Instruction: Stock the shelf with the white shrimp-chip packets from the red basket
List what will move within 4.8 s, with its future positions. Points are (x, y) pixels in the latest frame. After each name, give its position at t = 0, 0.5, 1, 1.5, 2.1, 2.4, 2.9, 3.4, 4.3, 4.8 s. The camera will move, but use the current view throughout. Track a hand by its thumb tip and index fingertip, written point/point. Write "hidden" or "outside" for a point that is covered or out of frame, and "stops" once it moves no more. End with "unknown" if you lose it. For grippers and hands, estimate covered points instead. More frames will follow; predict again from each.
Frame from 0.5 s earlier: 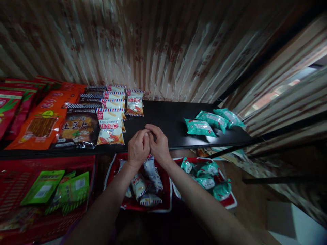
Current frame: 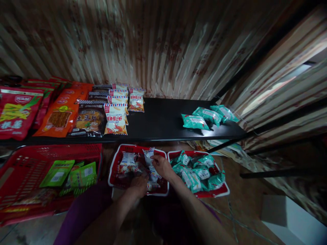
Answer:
white shrimp-chip packet: (151, 162) (151, 167) (147, 148) (149, 140) stops
right hand: (153, 161)/(149, 159) (156, 152)/(154, 153) (160, 145)/(153, 144) (160, 145)/(157, 144) (154, 151)/(153, 147) (152, 152)/(154, 155) (151, 154)/(151, 151) (152, 154)/(153, 151) (150, 155)/(149, 152) (152, 155)/(150, 155)

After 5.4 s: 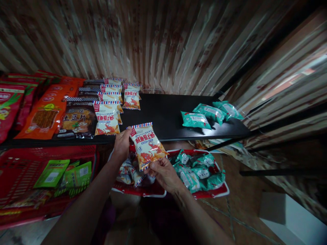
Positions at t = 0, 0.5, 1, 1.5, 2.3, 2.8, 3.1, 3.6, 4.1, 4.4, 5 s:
white shrimp-chip packet: (147, 145) (150, 146) (146, 145) (152, 140) (153, 146) (153, 152) (152, 152) (153, 151) (154, 151) (154, 151) (155, 148)
left hand: (134, 126)/(136, 134) (138, 126)/(139, 134) (135, 127)/(139, 133) (152, 143)/(150, 137) (142, 132)/(138, 126) (147, 139)/(145, 137) (144, 136)/(141, 138) (143, 135)/(141, 138) (142, 135)/(140, 138) (140, 134)/(140, 138) (140, 132)/(139, 135)
right hand: (150, 164)/(149, 167) (152, 166)/(150, 167) (160, 153)/(153, 149) (161, 151)/(159, 145) (162, 153)/(160, 146) (161, 159)/(160, 150) (166, 154)/(161, 149) (171, 151)/(163, 150) (171, 150)/(165, 151) (170, 151)/(165, 150) (167, 153)/(163, 152)

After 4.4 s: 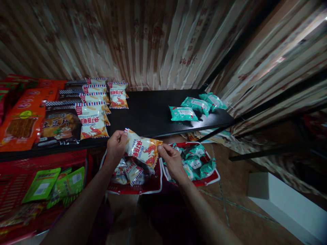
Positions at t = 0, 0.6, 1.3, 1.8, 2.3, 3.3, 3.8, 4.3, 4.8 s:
white shrimp-chip packet: (142, 148) (143, 146) (143, 141) (136, 142) (132, 143) (153, 150) (153, 149) (148, 153) (132, 133)
left hand: (128, 133)/(127, 137) (126, 131)/(126, 134) (128, 133)/(130, 133) (122, 129)/(134, 128) (127, 131)/(130, 130) (151, 151)/(151, 143) (151, 152)/(151, 145) (146, 146)/(149, 144) (127, 130)/(129, 129)
right hand: (158, 147)/(153, 146) (155, 149)/(152, 148) (158, 157)/(152, 148) (145, 160)/(135, 156) (140, 162)/(138, 152) (164, 136)/(163, 137) (164, 135)/(163, 137) (157, 137)/(157, 136) (146, 150)/(145, 155)

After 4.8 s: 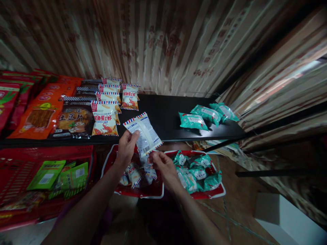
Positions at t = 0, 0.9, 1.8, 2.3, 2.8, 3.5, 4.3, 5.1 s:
white shrimp-chip packet: (143, 135) (143, 137) (145, 138) (151, 141) (155, 149) (156, 148) (147, 153) (159, 151)
left hand: (139, 131)/(140, 130) (137, 132)/(137, 132) (141, 135)/(139, 136) (140, 131)/(141, 131) (145, 138)/(144, 135) (144, 137)/(141, 137) (144, 140)/(139, 140) (144, 137)/(144, 139)
right hand: (155, 153)/(153, 158) (144, 157)/(143, 158) (161, 149)/(160, 154) (168, 152)/(166, 154) (174, 153)/(172, 157) (176, 150)/(175, 154) (157, 163)/(147, 152) (158, 163)/(164, 141)

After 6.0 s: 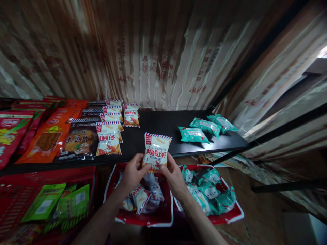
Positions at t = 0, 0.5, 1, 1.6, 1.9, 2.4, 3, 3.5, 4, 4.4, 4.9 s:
white shrimp-chip packet: (156, 152) (145, 138) (138, 120) (131, 117) (131, 117) (132, 118) (132, 118) (133, 117) (132, 117) (133, 117) hidden
left hand: (152, 165)/(148, 160) (139, 149)/(134, 139) (137, 140)/(136, 129) (134, 138)/(133, 129) (136, 139)/(134, 129) (136, 139)/(134, 130) (136, 139)/(133, 130) (136, 139)/(133, 129) (135, 139)/(133, 130) (135, 139)/(134, 130) (122, 144)/(121, 132)
right hand: (161, 163)/(161, 150) (146, 144)/(147, 139) (140, 125)/(141, 122) (133, 123)/(135, 120) (134, 123)/(136, 120) (135, 123)/(137, 120) (134, 121)/(138, 119) (135, 120)/(139, 117) stops

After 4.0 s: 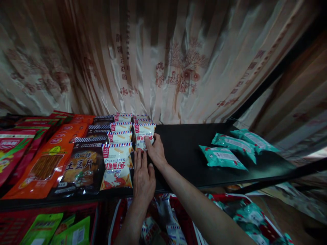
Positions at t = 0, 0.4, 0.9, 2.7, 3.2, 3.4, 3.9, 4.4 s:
white shrimp-chip packet: (144, 136) (145, 137) hidden (128, 139) stops
left hand: (149, 165)/(144, 151) (148, 165)/(146, 152) (134, 177)/(133, 160) (129, 164)/(121, 150) stops

